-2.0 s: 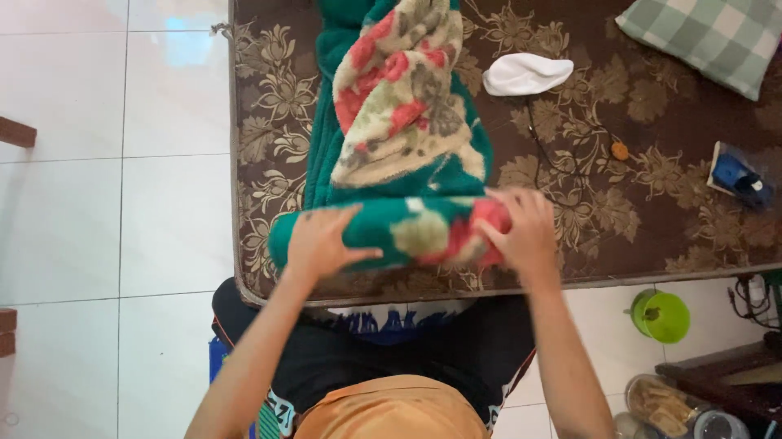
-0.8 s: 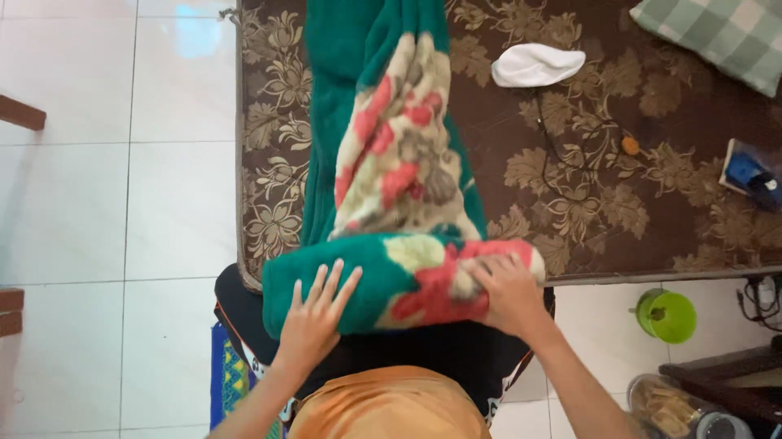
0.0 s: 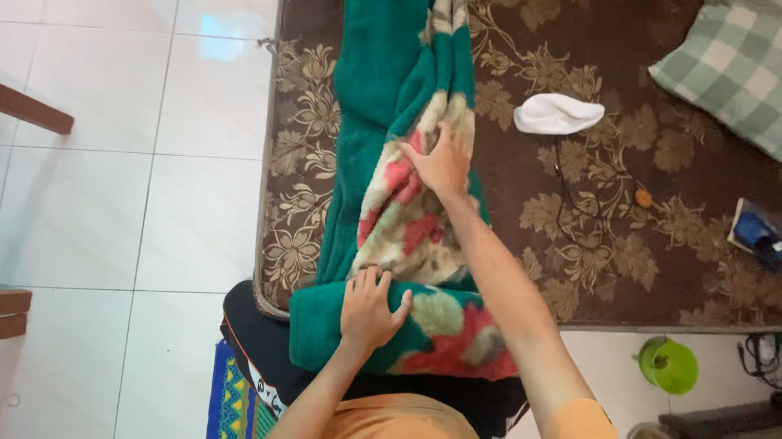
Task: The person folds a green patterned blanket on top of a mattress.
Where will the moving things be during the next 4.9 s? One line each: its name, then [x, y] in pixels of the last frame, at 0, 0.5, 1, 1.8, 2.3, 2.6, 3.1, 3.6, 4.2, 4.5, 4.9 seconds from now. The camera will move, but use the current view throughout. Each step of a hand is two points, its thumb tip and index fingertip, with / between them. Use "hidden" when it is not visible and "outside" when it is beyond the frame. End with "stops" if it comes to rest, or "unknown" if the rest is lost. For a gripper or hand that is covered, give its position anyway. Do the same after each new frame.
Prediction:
green floral blanket: [401, 226] [402, 226] [395, 216] [400, 216] [409, 224] [408, 223] [414, 236] [412, 222] [414, 203] [411, 187] [409, 184]
left hand: [410, 293]/[389, 277] [407, 293]/[392, 277] [404, 295]/[388, 280] [336, 193]/[343, 189] [342, 202]/[333, 214] [362, 207]/[352, 206] [353, 194]/[334, 167] [397, 339]/[390, 297] [372, 274]/[365, 200] [365, 237]/[293, 221] [322, 209]/[294, 199]
right hand: [412, 140]/[440, 124] [489, 177]/[510, 169] [454, 97]/[461, 86] [497, 188]/[503, 189] [494, 198]/[520, 194] [490, 206]/[514, 194] [452, 377]/[453, 350] [453, 297]/[439, 243] [455, 295]/[483, 256] [468, 241]/[488, 192] [522, 207]/[550, 210]

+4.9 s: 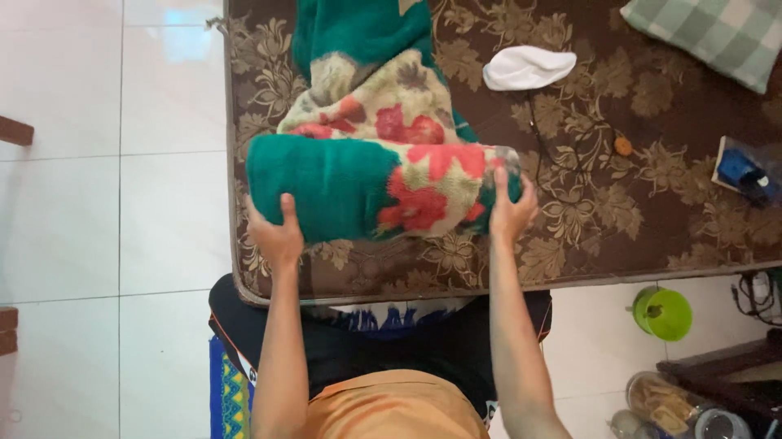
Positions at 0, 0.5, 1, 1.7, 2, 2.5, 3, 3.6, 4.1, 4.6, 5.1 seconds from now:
green floral blanket: [379, 159] [381, 205] [368, 235] [364, 205] [365, 202] [361, 231] [355, 205] [345, 173] [343, 145] [339, 124] [332, 103]
left hand: [288, 192]/[260, 186] [273, 266]/[269, 257] [269, 278]/[270, 281] [241, 223]/[221, 218] [299, 277]/[243, 260] [248, 273]/[243, 264] [339, 242]/[321, 206] [302, 179]/[292, 151] [328, 188]/[300, 148] [294, 153]/[244, 115] [307, 172]/[269, 71]
right hand: [498, 171]/[528, 172] [536, 211]/[532, 212] [492, 239]/[492, 240] [458, 240]/[502, 217] [465, 220]/[511, 207] [495, 228]/[501, 219] [458, 170]/[473, 173] [370, 256]/[367, 190] [371, 210]/[360, 125] [371, 172]/[355, 86] [347, 171]/[351, 89]

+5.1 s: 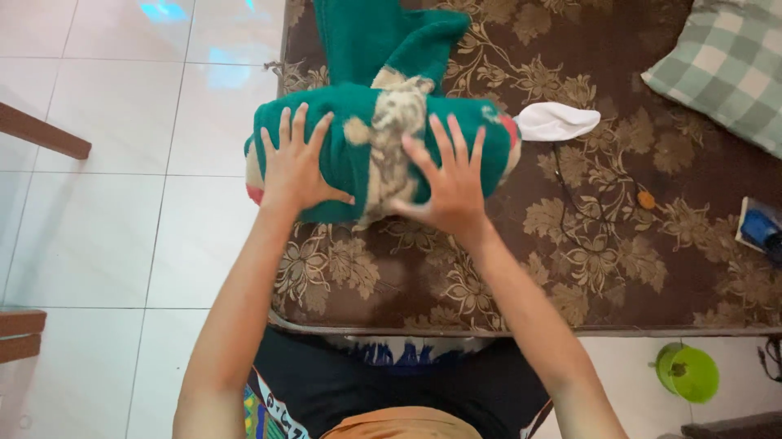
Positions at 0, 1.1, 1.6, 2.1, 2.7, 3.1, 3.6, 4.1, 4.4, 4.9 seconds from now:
green floral blanket: [381, 144] [385, 136] [404, 242] [394, 223] [380, 186] [381, 162] [378, 139] [378, 124] [378, 119] [373, 104]
left hand: [349, 203]/[328, 112] [315, 153]/[272, 132] [331, 268]/[289, 247] [378, 267]/[355, 228] [341, 185]/[325, 152] [361, 176]/[342, 143] [340, 121]/[327, 97] [342, 136]/[314, 102] [348, 123]/[320, 92] [326, 95]/[262, 58]
right hand: [389, 205]/[404, 134] [426, 170]/[495, 130] [470, 273]/[521, 226] [456, 235]/[506, 185] [398, 219]/[414, 165] [412, 167]/[431, 120] [414, 128]/[439, 82] [412, 125]/[428, 83] [426, 103]/[443, 64] [429, 123]/[489, 89]

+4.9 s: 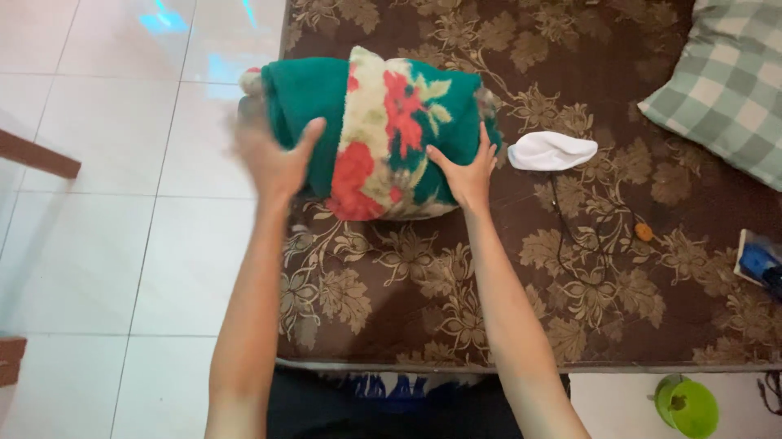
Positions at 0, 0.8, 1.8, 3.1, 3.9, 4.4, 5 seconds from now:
green floral blanket: [370, 134] [372, 126] [386, 270] [299, 290] [103, 40] [14, 50] [86, 58]
left hand: [322, 125]/[256, 89] [327, 133]/[274, 105] [332, 283]/[275, 243] [154, 328]/[65, 277] outside [129, 153]/[78, 229] [150, 101]/[127, 187]
right hand: [427, 152]/[489, 119] [444, 128]/[480, 107] [467, 272]/[504, 244] [459, 236]/[491, 196] outside outside outside

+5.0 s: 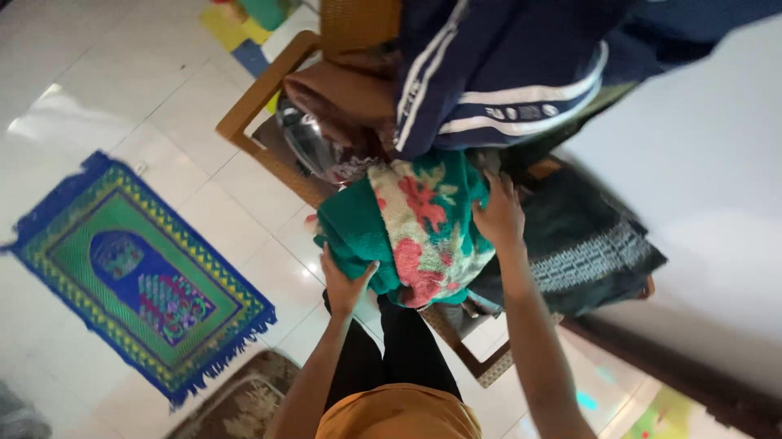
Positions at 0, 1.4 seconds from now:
left hand: [376, 264]/[324, 245] outside
right hand: [473, 206]/[488, 170] outside

